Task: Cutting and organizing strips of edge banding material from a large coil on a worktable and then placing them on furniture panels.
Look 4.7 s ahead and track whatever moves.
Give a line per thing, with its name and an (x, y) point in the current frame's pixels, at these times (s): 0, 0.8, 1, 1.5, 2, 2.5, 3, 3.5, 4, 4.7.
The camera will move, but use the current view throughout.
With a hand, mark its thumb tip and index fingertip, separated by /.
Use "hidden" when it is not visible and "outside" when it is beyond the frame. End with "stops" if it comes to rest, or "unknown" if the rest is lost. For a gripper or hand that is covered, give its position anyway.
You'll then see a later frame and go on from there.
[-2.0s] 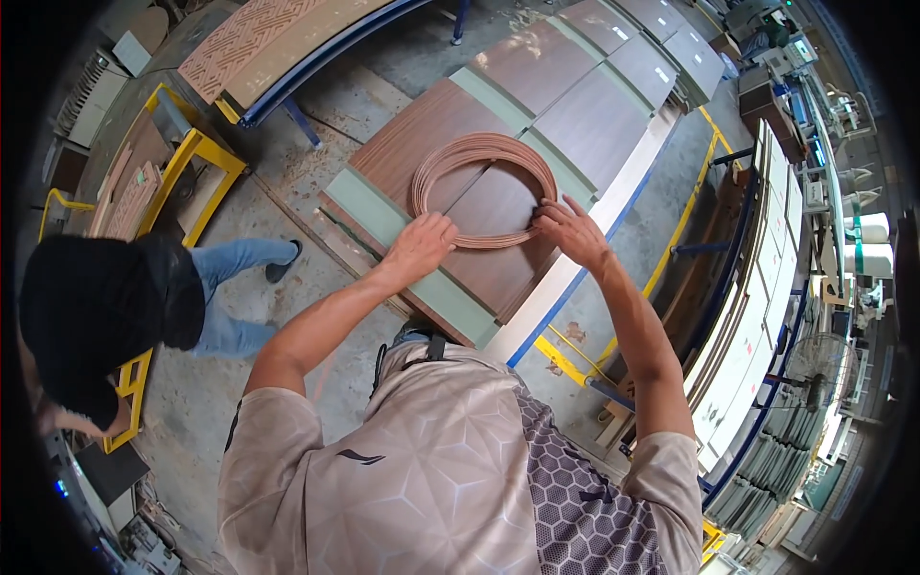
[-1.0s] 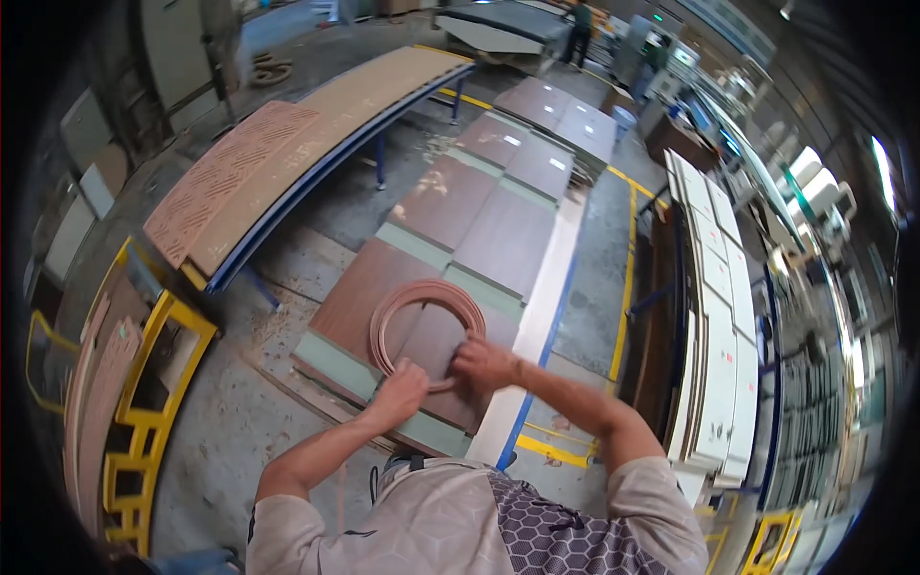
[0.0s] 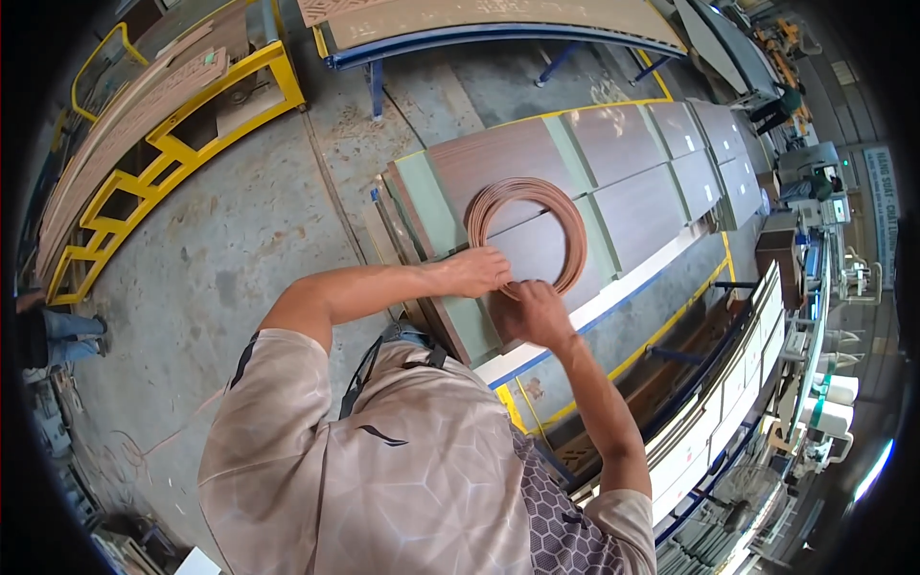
coil of brown edge banding: (526, 239) (528, 229) (538, 238) (538, 231) (523, 242) (539, 233) (552, 229) (538, 235) (526, 231) (533, 234)
left hand: (494, 284)/(498, 278) (502, 284)/(505, 279) (497, 277)/(499, 271) (494, 270)/(496, 265) (484, 291)/(488, 282) (495, 278)/(501, 263) (505, 271)/(526, 244) (491, 270)/(501, 253) (483, 280)/(494, 267) (484, 276)/(491, 264)
right hand: (524, 307)/(527, 293) (535, 299)/(536, 286) (560, 298)/(564, 286) (565, 290)/(563, 278) (527, 305)/(526, 288) (512, 301)/(521, 271) (513, 284)/(551, 248) (520, 295)/(520, 278) (504, 301)/(505, 276) (555, 294)/(553, 283)

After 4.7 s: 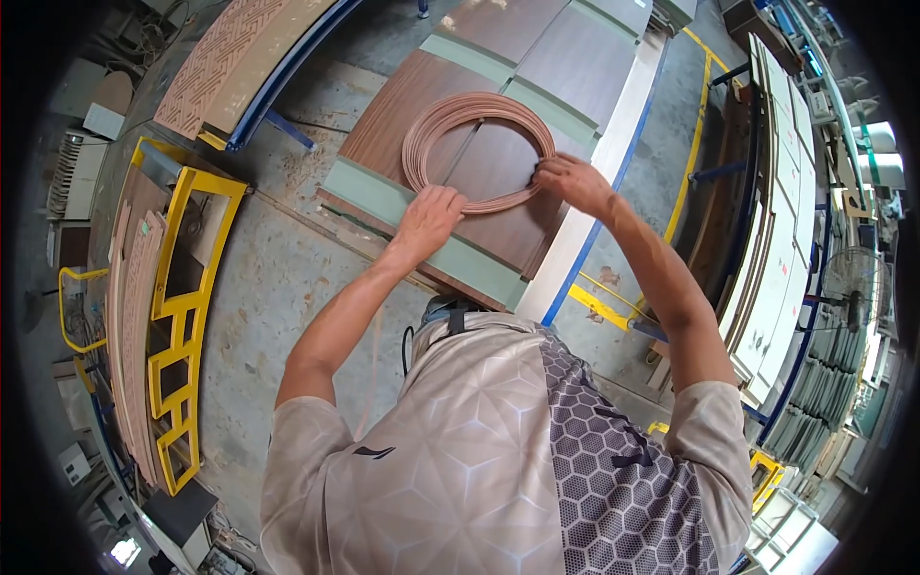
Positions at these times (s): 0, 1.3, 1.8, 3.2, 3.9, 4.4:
coil of brown edge banding: (479, 152) (487, 157) (484, 152) (477, 145) (482, 154) (460, 166)
left hand: (463, 221)/(461, 207) (467, 220)/(464, 207) (468, 219)/(460, 203) (470, 216)/(473, 194) (479, 221)/(479, 207) (482, 230)/(476, 219)
right hand: (541, 190)/(533, 181) (534, 197)/(537, 187) (527, 202)/(531, 188) (486, 218)/(495, 166) (498, 218)/(495, 193) (509, 203)/(502, 192)

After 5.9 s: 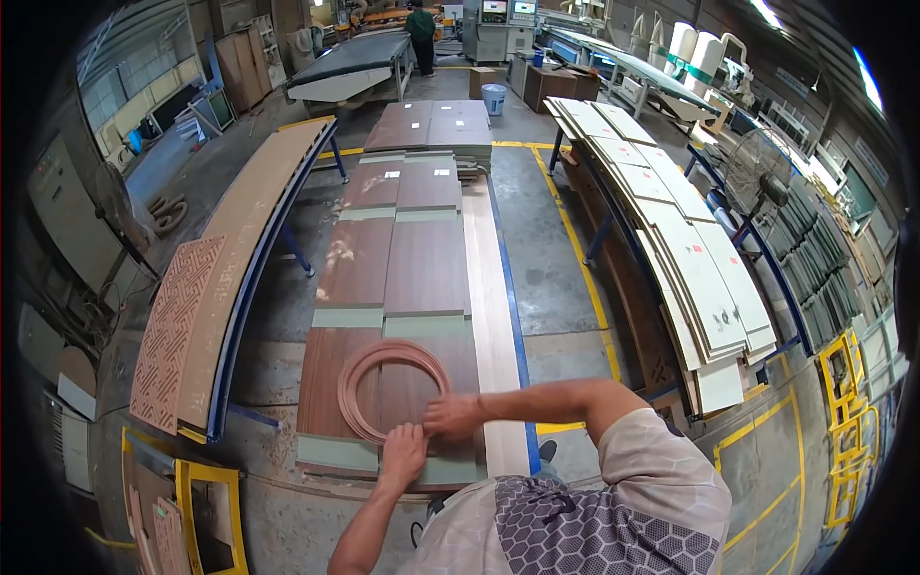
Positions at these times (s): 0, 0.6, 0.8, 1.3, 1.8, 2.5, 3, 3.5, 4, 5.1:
coil of brown edge banding: (394, 392) (400, 385) (389, 385) (390, 390) (378, 390) (396, 385) (395, 384) (400, 378) (400, 371) (399, 402)
left hand: (421, 442)/(414, 434) (411, 439)/(403, 429) (416, 436)/(408, 430) (423, 436)/(413, 430) (416, 437)/(411, 421) (408, 440)/(399, 430) (414, 439)/(401, 429) (418, 420)/(413, 414) (423, 409)/(417, 407) (455, 420)/(445, 419)
right hand: (440, 404)/(436, 395) (451, 398)/(446, 389) (443, 405)/(439, 399) (440, 413)/(417, 407) (434, 404)/(418, 364) (458, 389)/(446, 383) (462, 392)/(442, 388) (459, 375)/(448, 373) (457, 366)/(446, 364) (454, 397)/(446, 395)

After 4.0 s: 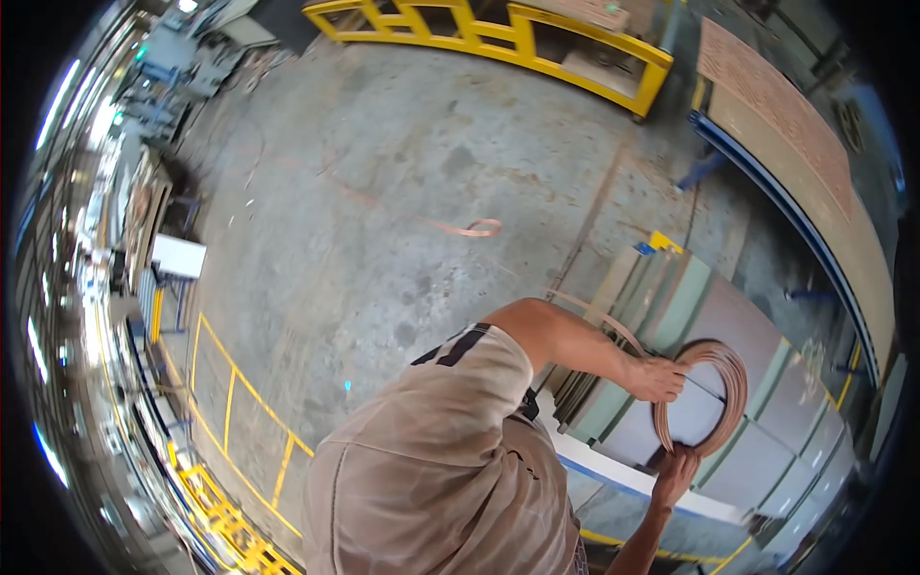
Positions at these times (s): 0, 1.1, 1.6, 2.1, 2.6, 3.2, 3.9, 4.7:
coil of brown edge banding: (700, 400) (676, 378) (692, 379) (703, 368) (693, 386) (698, 388) (691, 386) (688, 393)
left hand: (658, 398)/(662, 392) (627, 417)/(634, 408) (635, 390)/(641, 383) (647, 395)/(664, 389) (640, 382)/(652, 377) (646, 383)/(655, 376) (632, 396)/(642, 391) (638, 380)/(648, 375)
right hand: (668, 452)/(677, 444) (648, 433)/(655, 428) (643, 433)/(669, 412) (641, 412)/(677, 399) (660, 441)/(666, 434) (670, 442)/(673, 437) (639, 427)/(650, 420) (657, 444)/(667, 435)

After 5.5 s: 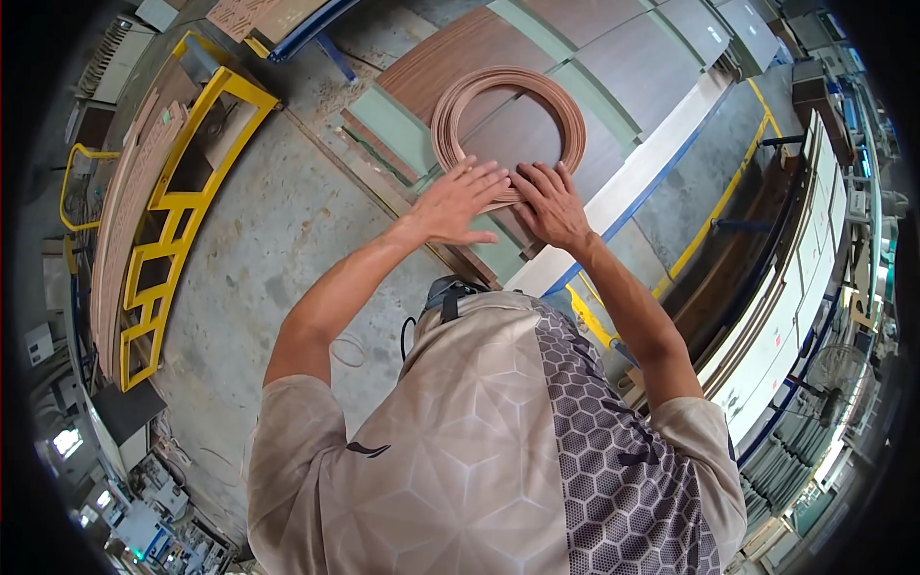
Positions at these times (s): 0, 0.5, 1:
left hand: (494, 222)/(501, 168) (484, 200)/(484, 148) (480, 121)/(467, 77)

